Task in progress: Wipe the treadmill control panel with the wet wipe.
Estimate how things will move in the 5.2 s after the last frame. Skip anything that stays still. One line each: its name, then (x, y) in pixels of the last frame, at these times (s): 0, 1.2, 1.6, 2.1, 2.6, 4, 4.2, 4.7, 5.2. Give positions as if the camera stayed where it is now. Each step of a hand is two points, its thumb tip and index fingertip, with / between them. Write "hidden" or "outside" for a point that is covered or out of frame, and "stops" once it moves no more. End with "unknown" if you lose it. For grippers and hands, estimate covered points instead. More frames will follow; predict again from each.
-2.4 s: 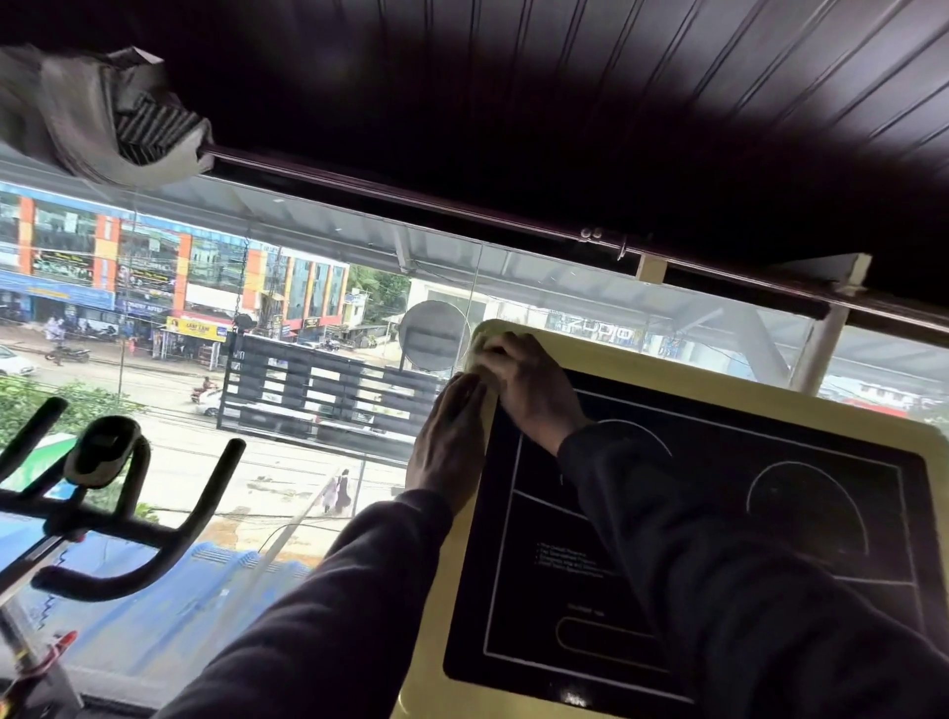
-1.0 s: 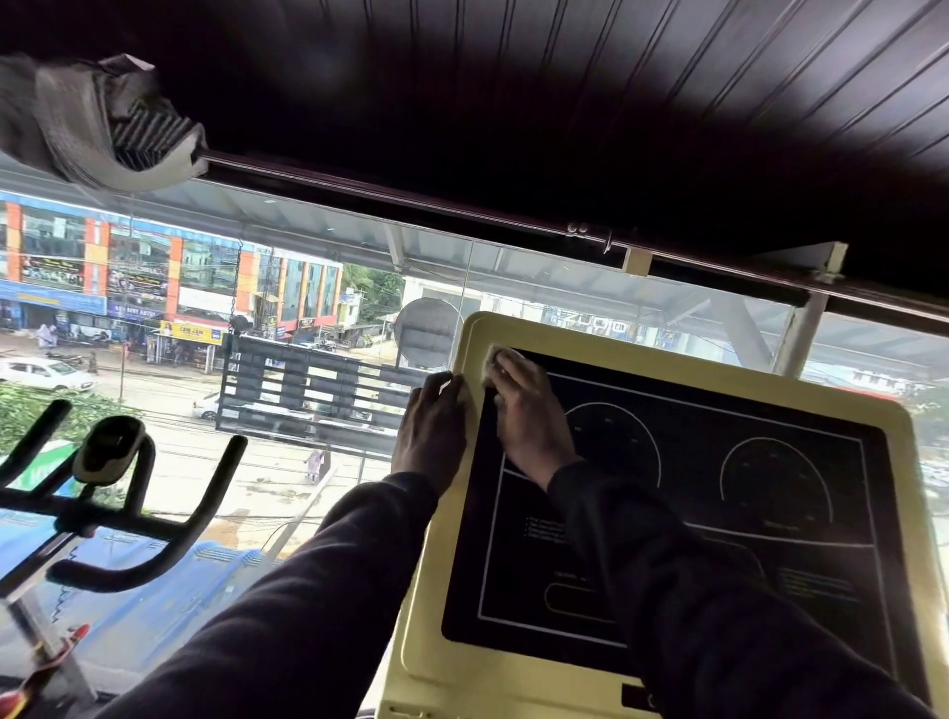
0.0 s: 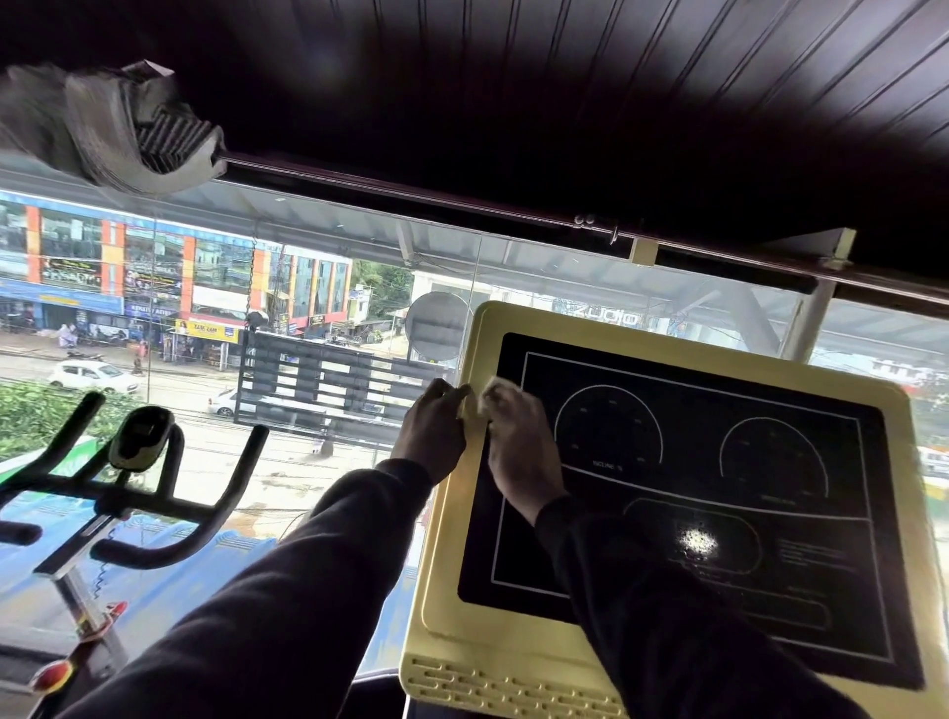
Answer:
white wet wipe: (486, 394) (485, 459) (474, 492) (475, 510) (454, 560) (493, 683) (468, 672) (518, 616) (513, 578)
left hand: (452, 418)/(466, 384) (469, 449)/(482, 395) (458, 463)/(478, 412) (454, 476)/(479, 428) (447, 494)/(475, 445) (483, 563)/(493, 509) stops
right hand: (497, 433)/(473, 408) (479, 489)/(471, 472) (477, 507)/(468, 490) (468, 536)/(463, 517) (464, 575)/(455, 550) (506, 704)/(493, 692) (478, 694)/(472, 674) (529, 647)/(519, 632) (519, 599)/(514, 584)

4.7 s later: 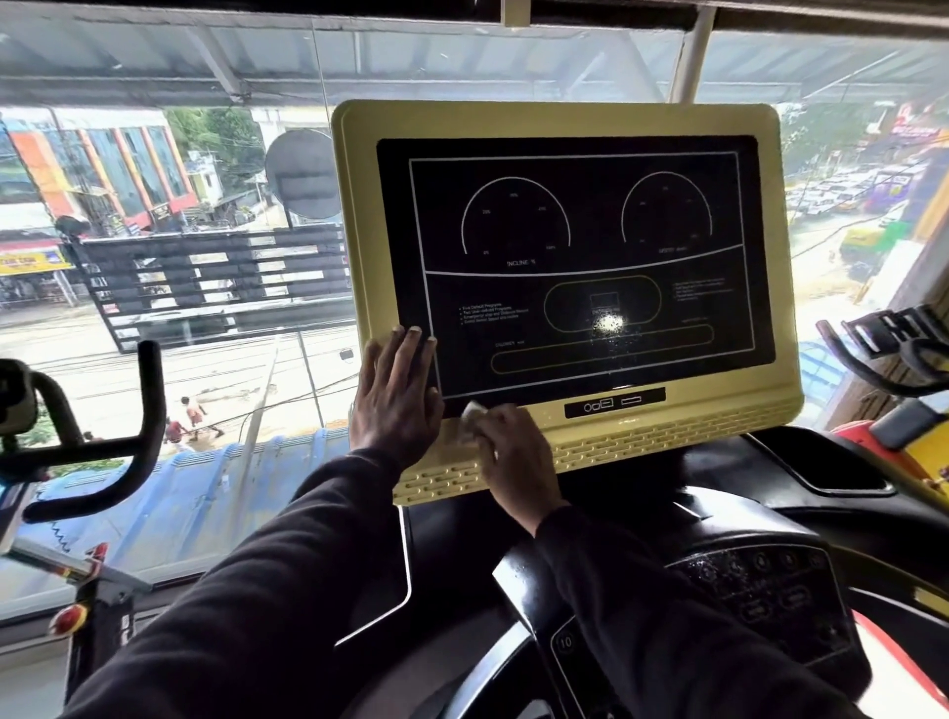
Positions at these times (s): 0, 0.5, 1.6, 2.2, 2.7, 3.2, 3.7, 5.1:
white wet wipe: (472, 418) (459, 390) (468, 274) (446, 263) (438, 240) (454, 204) (440, 181) (432, 107)
left hand: (432, 389)/(423, 339) (430, 389)/(418, 341) (427, 311)/(414, 274) (426, 315)/(408, 270) (427, 322)/(404, 265) (425, 239)/(405, 198) (429, 255)/(404, 195) (442, 218)/(407, 155)
right hand: (487, 437)/(476, 429) (468, 405)/(461, 395) (480, 292)/(469, 275) (464, 275)/(449, 264) (455, 260)/(440, 247) (467, 221)/(450, 209) (462, 192)/(448, 181) (450, 137)/(425, 111)

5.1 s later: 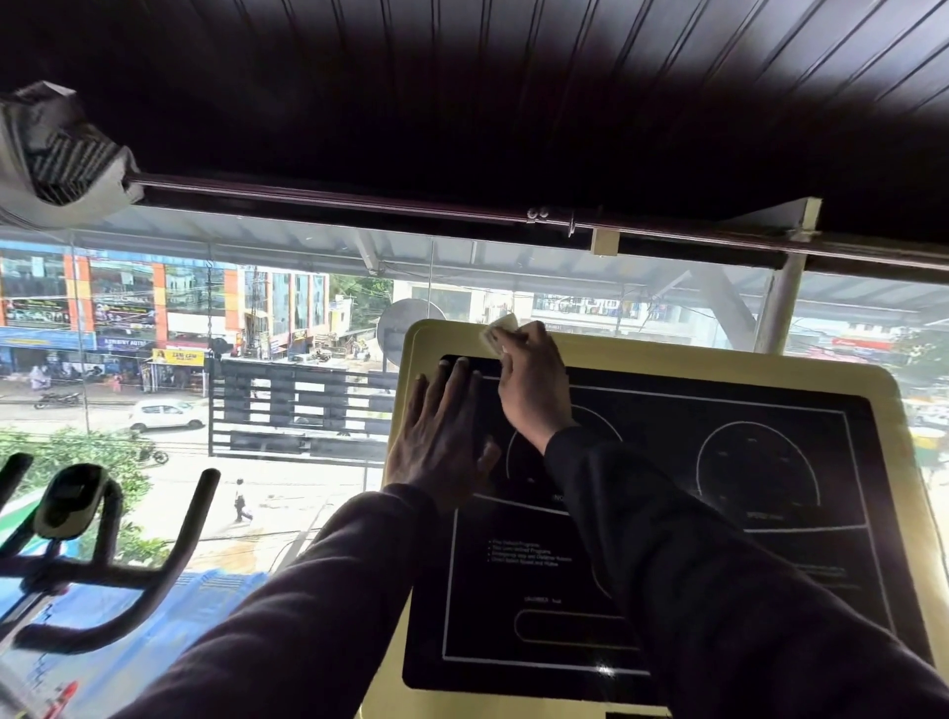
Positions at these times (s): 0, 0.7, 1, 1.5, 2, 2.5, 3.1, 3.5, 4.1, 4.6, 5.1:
white wet wipe: (500, 332) (503, 374) (503, 400) (534, 436) (488, 494) (534, 525) (553, 589) (546, 632) (523, 715) outside outside
left hand: (489, 437)/(468, 370) (489, 438)/(470, 380) (484, 434)/(469, 379) (477, 460)/(475, 410) (473, 499)/(473, 444) (468, 510)/(475, 448) (489, 551)/(488, 482) (489, 576)/(490, 505) (497, 619)/(491, 531) (501, 631)/(490, 538) (504, 634)/(489, 540)
right hand: (513, 359)/(493, 334) (522, 401)/(503, 367) (523, 425)/(507, 393) (544, 467)/(535, 430) (509, 514)/(497, 488) (543, 562)/(528, 520) (567, 628)/(554, 581) (545, 679)/(535, 627) outside outside outside

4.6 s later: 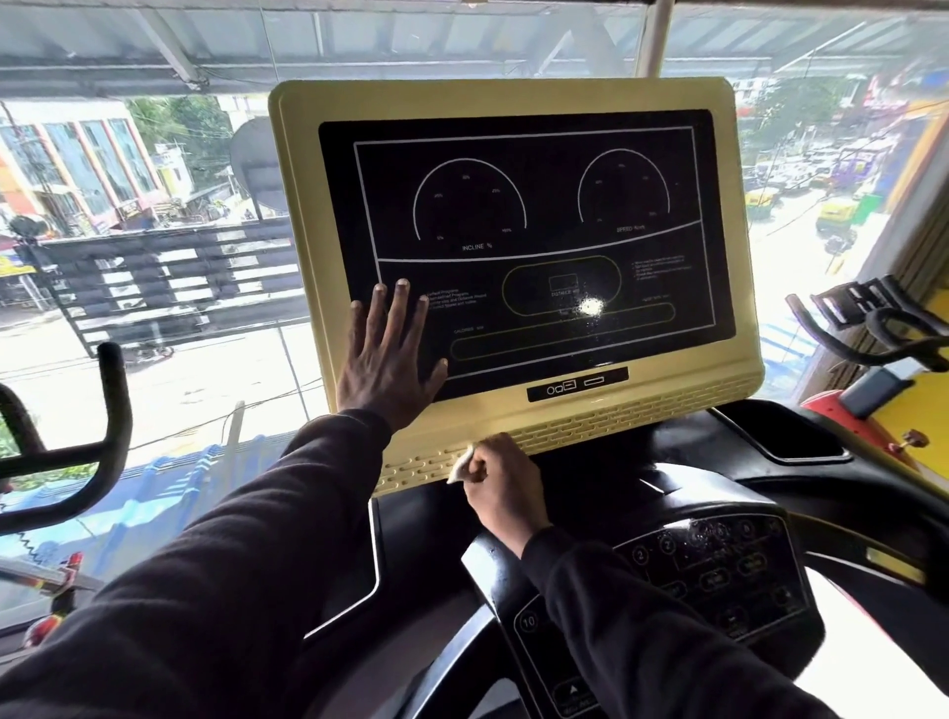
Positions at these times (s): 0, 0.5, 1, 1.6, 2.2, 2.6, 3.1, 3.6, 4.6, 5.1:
white wet wipe: (463, 464) (511, 411) (472, 394) (476, 341) (454, 312) (455, 276) (448, 229) (427, 211) (428, 133) (458, 85)
left hand: (442, 359)/(416, 293) (444, 360)/(416, 295) (445, 361)/(417, 296) (446, 364)/(416, 300) (436, 335)/(414, 290) (427, 283)/(396, 230) (427, 285)/(395, 232) (424, 237)/(392, 184) (436, 176)/(397, 116) (435, 178)/(394, 112)
right hand: (477, 470)/(478, 470) (523, 430)/(517, 416) (502, 395)/(486, 382) (477, 349)/(480, 333) (472, 319)/(460, 307) (477, 277)/(466, 264) (461, 245)/(449, 227) (453, 213)/(441, 197) (454, 134)/(435, 117) (474, 102)/(456, 78)

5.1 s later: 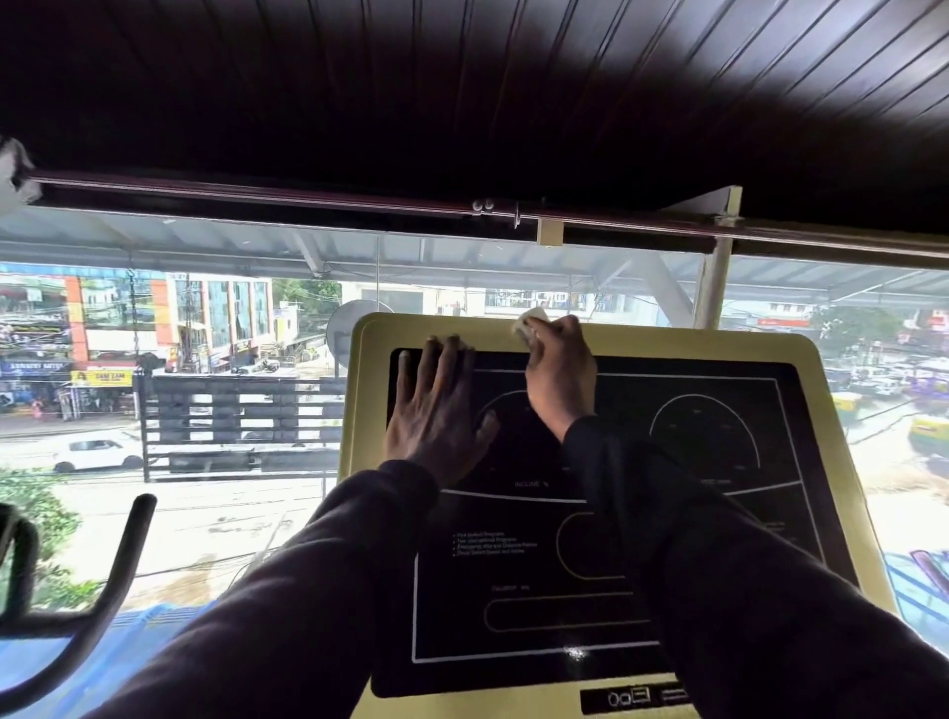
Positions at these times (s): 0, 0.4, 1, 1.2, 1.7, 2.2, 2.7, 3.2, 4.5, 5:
white wet wipe: (529, 326) (531, 353) (558, 404) (537, 433) (576, 467) (572, 515) (546, 561) (563, 619) outside outside
left hand: (494, 410)/(465, 344) (492, 412)/(470, 358) (501, 448)/(484, 382) (502, 459)/(485, 393) (512, 498)/(491, 419) (511, 506)/(495, 436) (506, 524)/(498, 458) (520, 564)/(503, 482) (552, 646)/(527, 537) (557, 653)/(528, 543)
right hand: (543, 342)/(528, 319) (538, 376)/(530, 348) (566, 428)/(563, 401) (553, 454)/(540, 427) (574, 498)/(568, 467) (580, 529)/(575, 507) (551, 580)/(539, 562) (570, 637)/(559, 609) outside outside

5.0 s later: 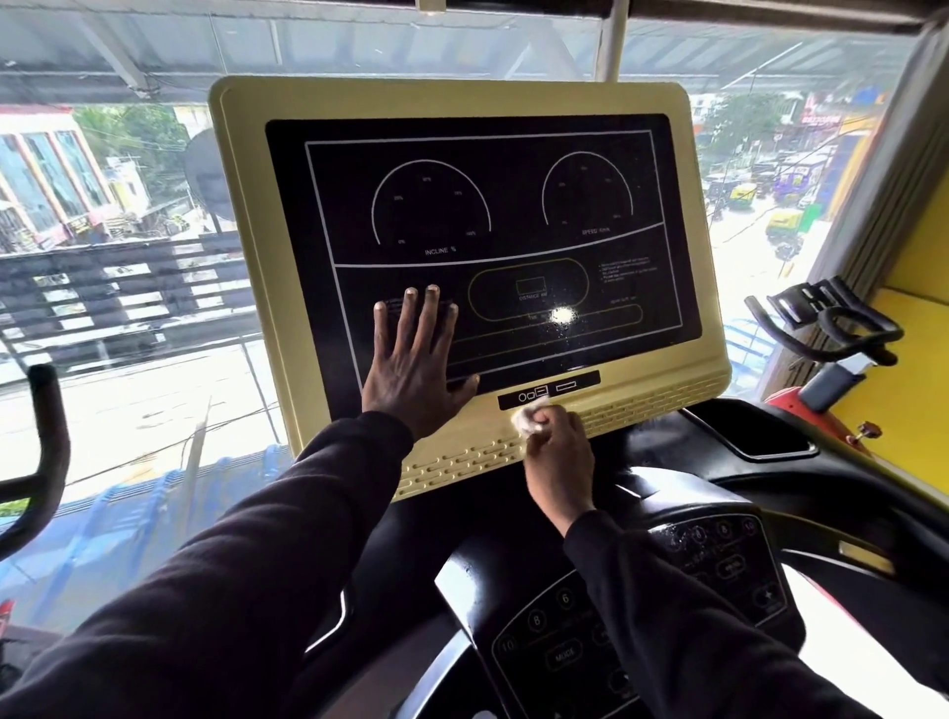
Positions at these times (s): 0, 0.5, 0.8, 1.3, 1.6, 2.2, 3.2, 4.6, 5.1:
white wet wipe: (529, 418) (513, 383) (504, 365) (527, 305) (526, 287) (508, 252) (483, 209) (482, 96) (469, 107)
left hand: (477, 373)/(444, 300) (477, 368)/(447, 300) (466, 352)/(447, 297) (468, 332)/(444, 271) (467, 333)/(443, 276) (454, 280)/(428, 217) (445, 239)/(418, 177) (439, 182)/(406, 105) (448, 187)/(423, 122)
right hand: (539, 436)/(534, 421) (539, 390)/(529, 375) (524, 375)/(506, 360) (527, 323)/(520, 299) (536, 302)/(532, 278) (523, 265)/(512, 241) (497, 218)/(485, 196) (492, 115)/(484, 78) (478, 134)/(464, 96)

